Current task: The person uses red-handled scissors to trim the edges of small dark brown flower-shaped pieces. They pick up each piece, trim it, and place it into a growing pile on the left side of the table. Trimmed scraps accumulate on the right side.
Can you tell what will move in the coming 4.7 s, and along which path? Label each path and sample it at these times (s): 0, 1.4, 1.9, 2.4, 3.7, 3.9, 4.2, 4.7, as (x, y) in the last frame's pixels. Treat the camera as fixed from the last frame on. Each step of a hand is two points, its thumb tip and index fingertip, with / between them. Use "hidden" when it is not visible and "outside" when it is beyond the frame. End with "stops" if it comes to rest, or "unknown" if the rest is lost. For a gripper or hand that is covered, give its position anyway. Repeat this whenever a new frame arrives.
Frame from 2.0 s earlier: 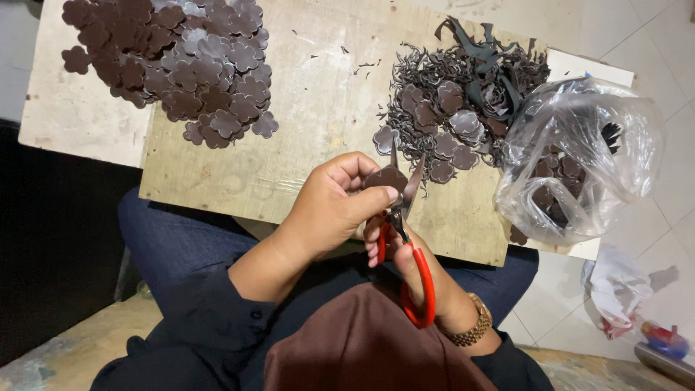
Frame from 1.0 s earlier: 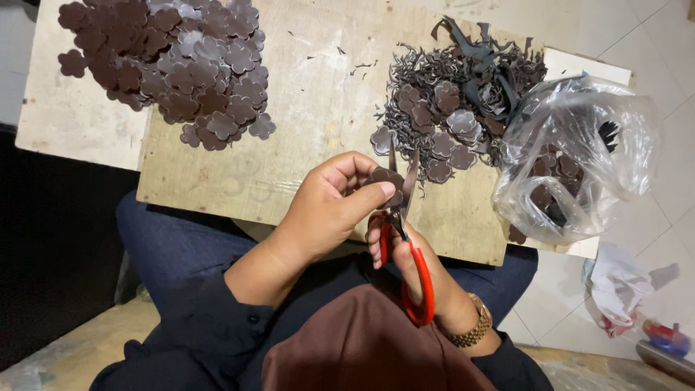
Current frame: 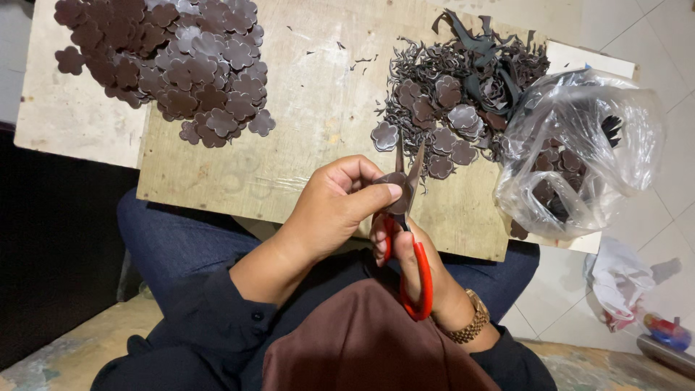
dark brown flower-shaped piece: (393, 191) (369, 178) (368, 175) (363, 158) (374, 165) stops
left hand: (392, 190)/(386, 192) (375, 176)/(375, 174) (375, 175)/(373, 173) (372, 167)/(375, 160) (382, 179)/(378, 163) (379, 183)/(378, 165) stops
right hand: (409, 234)/(376, 239) (398, 239)/(387, 251) (401, 237)/(378, 246) (399, 237)/(373, 228) (398, 232)/(382, 247) (400, 238)/(373, 242) (402, 237)/(379, 243) (400, 235)/(384, 249)

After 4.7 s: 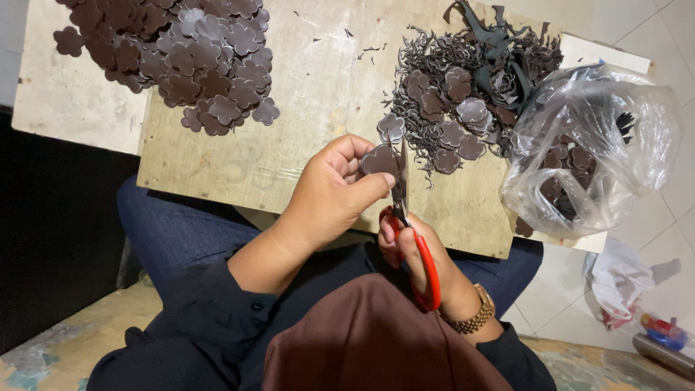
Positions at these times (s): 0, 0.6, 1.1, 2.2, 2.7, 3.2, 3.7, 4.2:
dark brown flower-shaped piece: (381, 162) (383, 160) (384, 159) (382, 159) (384, 166) (386, 177) (390, 181) (385, 176)
left hand: (388, 178)/(383, 162) (382, 173)/(377, 155) (382, 172)/(376, 155) (383, 168)/(382, 157) (385, 176)/(383, 166) (387, 186)/(382, 181) (391, 186)/(390, 185) (390, 177)/(390, 172)
right hand: (405, 231)/(387, 243) (403, 231)/(389, 246) (399, 234)/(381, 241) (399, 226)/(383, 241) (399, 231)/(381, 242) (406, 242)/(368, 237) (409, 244)/(374, 218) (403, 234)/(378, 238)

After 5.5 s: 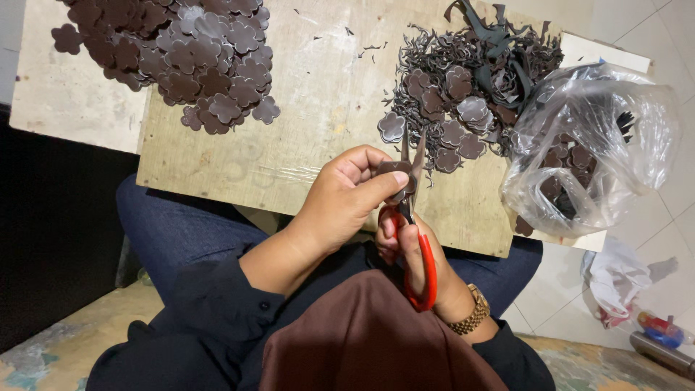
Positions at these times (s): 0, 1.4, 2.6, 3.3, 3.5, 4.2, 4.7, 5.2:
dark brown flower-shaped piece: (396, 179) (370, 166) (374, 164) (375, 170) (373, 170) (376, 168) stops
left hand: (400, 174)/(399, 173) (382, 167)/(380, 165) (381, 173)/(377, 147) (382, 182)/(370, 155) (380, 179)/(367, 151) (382, 179)/(370, 154) (379, 177)/(367, 152) (382, 179)/(373, 155)
right hand: (414, 226)/(389, 238) (402, 228)/(390, 244) (397, 232)/(372, 234) (399, 238)/(377, 236) (397, 235)/(379, 239) (403, 230)/(383, 242) (404, 232)/(387, 248) (402, 237)/(379, 242)

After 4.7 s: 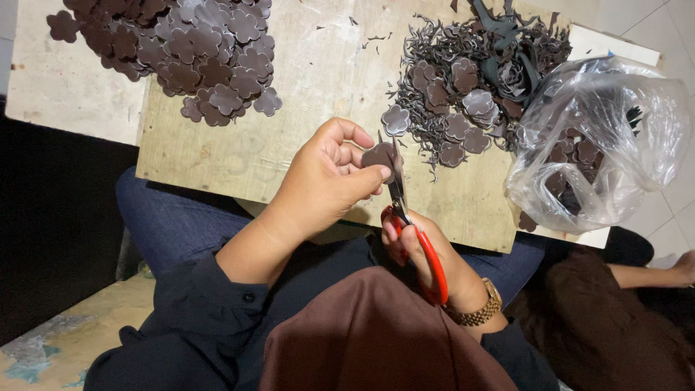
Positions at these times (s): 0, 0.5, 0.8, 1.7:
dark brown flower-shaped piece: (381, 162) (383, 163) (383, 164) (387, 175)
left hand: (383, 171)/(371, 146) (386, 173)/(376, 149) (384, 172)/(378, 160) (392, 180)/(390, 176)
right hand: (408, 227)/(390, 243) (405, 232)/(381, 237) (406, 229)/(380, 233) (414, 241)/(370, 217)

